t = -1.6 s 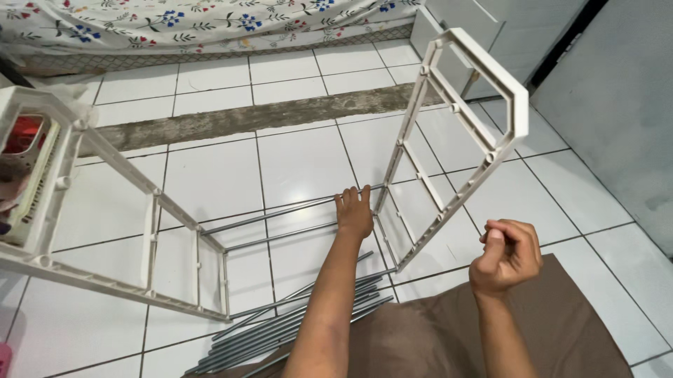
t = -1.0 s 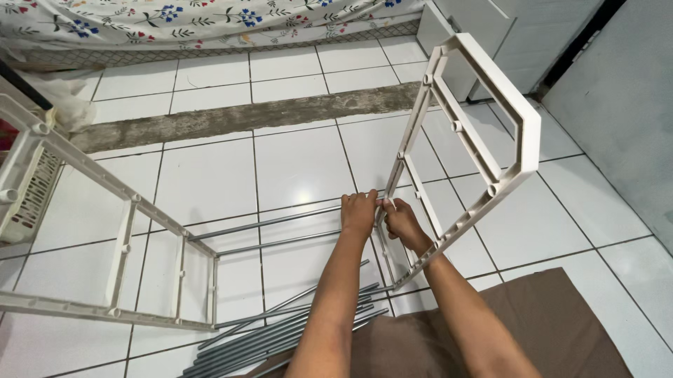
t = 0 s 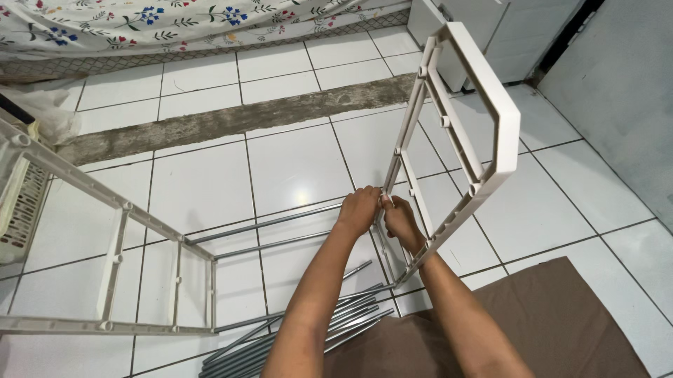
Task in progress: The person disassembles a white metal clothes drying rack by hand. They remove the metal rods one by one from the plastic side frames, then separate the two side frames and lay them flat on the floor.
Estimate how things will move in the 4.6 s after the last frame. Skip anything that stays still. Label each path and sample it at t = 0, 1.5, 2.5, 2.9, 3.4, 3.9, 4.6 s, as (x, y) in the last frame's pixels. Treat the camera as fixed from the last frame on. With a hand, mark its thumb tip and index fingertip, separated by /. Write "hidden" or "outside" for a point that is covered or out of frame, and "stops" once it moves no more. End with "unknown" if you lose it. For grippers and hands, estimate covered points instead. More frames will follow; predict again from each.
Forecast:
white plastic side frame: (86, 250) (86, 250) (122, 226) (124, 230) (130, 233) (148, 222) (144, 217)
gray metal rod: (284, 218) (261, 332) hidden hidden hidden hidden hidden
gray metal rod: (282, 314) (282, 314) (282, 314) (299, 300) (294, 280) (299, 301) (302, 296)
left hand: (379, 202)/(377, 194) outside/(161, 371) (219, 316)/(197, 316) (207, 315)/(210, 321) (220, 313)/(216, 310) (219, 312)/(220, 312) (204, 286)/(218, 299)
right hand: (386, 196)/(378, 208) (379, 265)/(376, 264) (305, 326)/(305, 319) (312, 296)/(301, 293) (248, 309)/(249, 304) (227, 316)/(224, 312) (231, 316)/(230, 312)

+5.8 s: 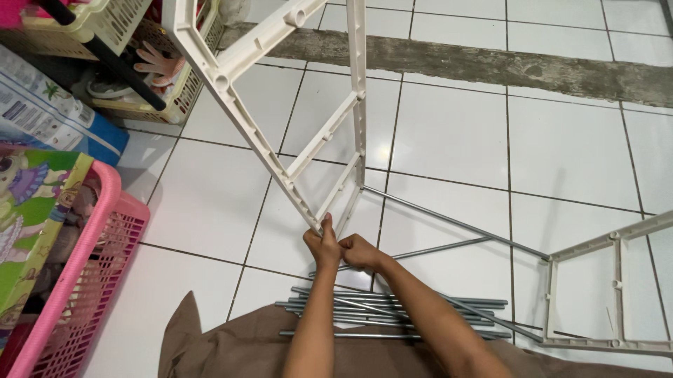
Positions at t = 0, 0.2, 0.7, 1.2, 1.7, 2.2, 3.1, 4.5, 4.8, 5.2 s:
white plastic side frame: (309, 120) (306, 105) (361, 98) (343, 152) (330, 151) (343, 149) stops
white plastic side frame: (631, 283) (631, 283) (631, 283) (631, 283) (631, 283) (631, 283) (568, 186) (576, 188) (567, 180) (559, 183)
gray metal rod: (442, 297) (447, 301) (470, 268) (479, 267) (478, 275) (436, 242) (403, 233) (417, 223) (408, 221) (403, 225)
left hand: (327, 216)/(331, 238) (329, 209)/(328, 228) (348, 218)/(352, 222) (340, 237)/(350, 247) (320, 233)/(332, 242) (303, 218)/(291, 208) (540, 269)/(533, 269) (538, 275)/(547, 263) (535, 263)/(527, 259) (541, 265)/(522, 266)
right hand: (340, 254)/(341, 260) (337, 249)/(337, 254) (347, 243)/(348, 246) (350, 257)/(349, 256) (342, 271)/(347, 260) (443, 236)/(446, 232) (551, 230)/(535, 230) (559, 227)/(542, 228) stops

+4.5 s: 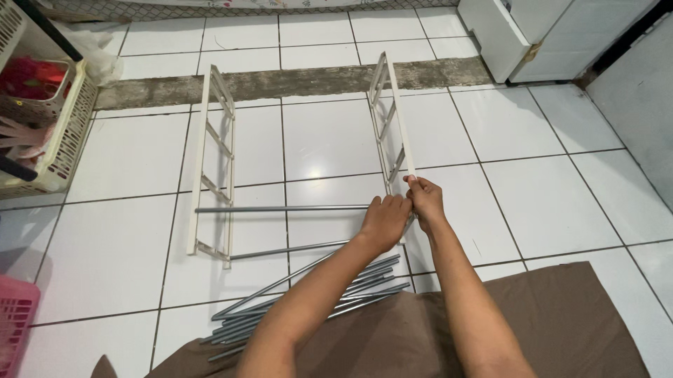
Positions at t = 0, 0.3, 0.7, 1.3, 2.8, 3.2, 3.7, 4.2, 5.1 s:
white plastic side frame: (214, 163) (214, 163) (214, 163) (214, 163) (228, 137) (209, 114) (205, 163) (206, 160) (193, 170)
white plastic side frame: (392, 142) (387, 138) (386, 143) (403, 142) (399, 135) (399, 135) (389, 90) (384, 74) (384, 111)
gray metal rod: (303, 208) (299, 210) (299, 215) (285, 219) hidden hidden hidden hidden hidden
gray metal rod: (313, 247) (313, 247) (313, 247) (313, 247) (313, 247) (289, 225) (318, 189) (299, 185) (296, 242)
left hand: (402, 218)/(404, 206) (401, 211)/(398, 210) (408, 211)/(398, 217) (392, 192)/(382, 208) (234, 192)/(211, 183) (221, 211)/(222, 216) (227, 213)/(233, 218) (255, 226)/(267, 225) (234, 235)/(248, 246)
right hand: (408, 177)/(401, 182) (405, 180)/(398, 183) (408, 179)/(400, 183) (423, 183)/(415, 187) (329, 264)/(322, 254) (285, 244)/(278, 231) (281, 247)/(283, 245) (274, 245)/(280, 244) (261, 260)/(264, 258)

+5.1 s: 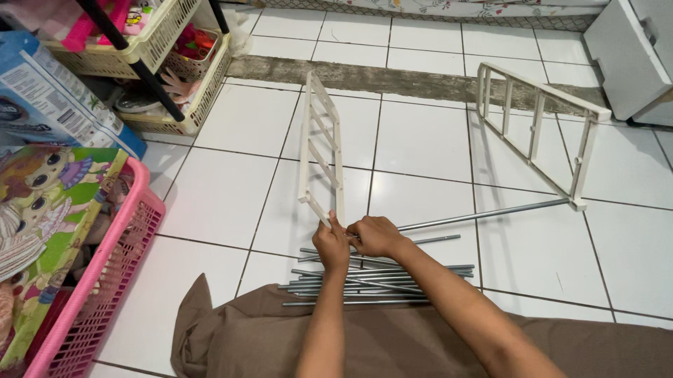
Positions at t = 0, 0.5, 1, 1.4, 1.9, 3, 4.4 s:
white plastic side frame: (322, 147) (344, 146) (340, 141) (367, 86) (366, 99) (327, 146) (292, 150)
white plastic side frame: (534, 128) (522, 145) (515, 163) (515, 163) (515, 163) (530, 149) (440, 181)
gray metal rod: (463, 218) (445, 236) (437, 244) hidden hidden (454, 236) (487, 249)
left hand: (334, 212)/(340, 225) (340, 200)/(356, 205) (338, 199)/(349, 203) (404, 211)/(397, 190) (359, 171)/(358, 166) (338, 211)/(342, 227) (291, 214)/(300, 231)
right hand: (350, 240)/(352, 240) (355, 237)/(357, 240) (352, 234)/(354, 238) (406, 129)/(397, 135) (413, 138)/(404, 147) (348, 238)/(351, 240) (353, 233)/(373, 242)

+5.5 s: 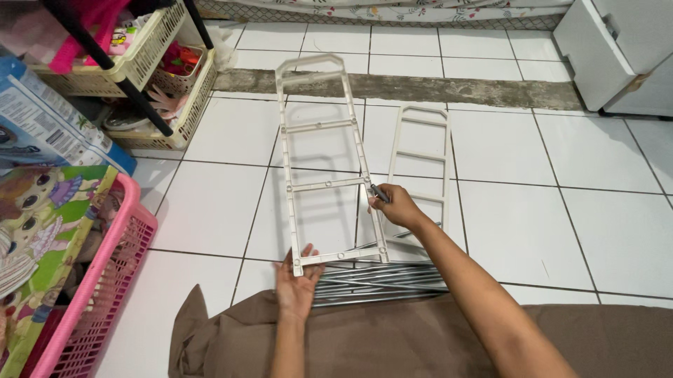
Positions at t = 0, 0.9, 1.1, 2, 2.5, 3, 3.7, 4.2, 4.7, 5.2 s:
white plastic side frame: (326, 158) (338, 166) (335, 164) (330, 163) stops
white plastic side frame: (419, 176) (419, 176) (422, 156) (406, 114) (401, 142) (392, 156) (401, 164) stops
gray metal rod: (381, 194) (468, 231) (474, 219) (409, 141) (440, 212) (500, 207) (420, 204) hidden hidden hidden
bundle of gray metal rods: (373, 283) (373, 283) (373, 283) (373, 283) (373, 283) (373, 283) (373, 283) (373, 278) (378, 278) (381, 268)
left hand: (275, 259)/(299, 245) (305, 204)/(298, 201) (313, 202)/(307, 196) (380, 245)/(381, 244) (367, 206)/(371, 208) (357, 210)/(352, 201) (350, 227)/(356, 235) (312, 267)/(309, 264) (313, 318)/(301, 258) (302, 316)/(302, 258)
right hand: (370, 200)/(374, 202) (407, 243)/(404, 239) (407, 223)/(404, 218) (398, 139)/(401, 134) (399, 214)/(399, 211) (443, 235)/(441, 235) (367, 241)/(358, 234) (362, 313)/(341, 262) (367, 305)/(353, 260) (369, 284)/(358, 255)

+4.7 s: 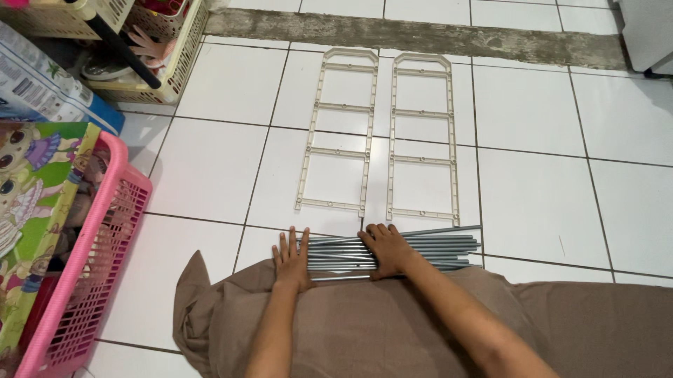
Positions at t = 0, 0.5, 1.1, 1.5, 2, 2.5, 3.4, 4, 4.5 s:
white plastic side frame: (342, 129) (342, 129) (342, 129) (342, 129) (342, 129) (342, 129) (315, 120) (386, 131) (409, 154)
white plastic side frame: (423, 136) (423, 136) (423, 136) (423, 136) (427, 129) (422, 155) (410, 234) stops
bundle of gray metal rods: (387, 253) (391, 243) (399, 239) (408, 229) (503, 185) (500, 188) (488, 214) (496, 201) (458, 175)
left hand: (318, 289)/(306, 228) (307, 286)/(308, 229) (308, 291)/(291, 229) (318, 223)/(289, 202) (410, 215)/(401, 187) (345, 218)/(354, 213) (313, 182)/(313, 169) (344, 173)/(350, 170) (371, 201)/(362, 176)
right hand: (374, 279)/(362, 232) (377, 258)/(366, 228) (390, 241)/(385, 231) (395, 234)/(390, 225) (474, 176)/(478, 165) (490, 198)/(497, 188) (469, 211)/(476, 199) (481, 208)/(486, 199) (432, 190)/(426, 174)

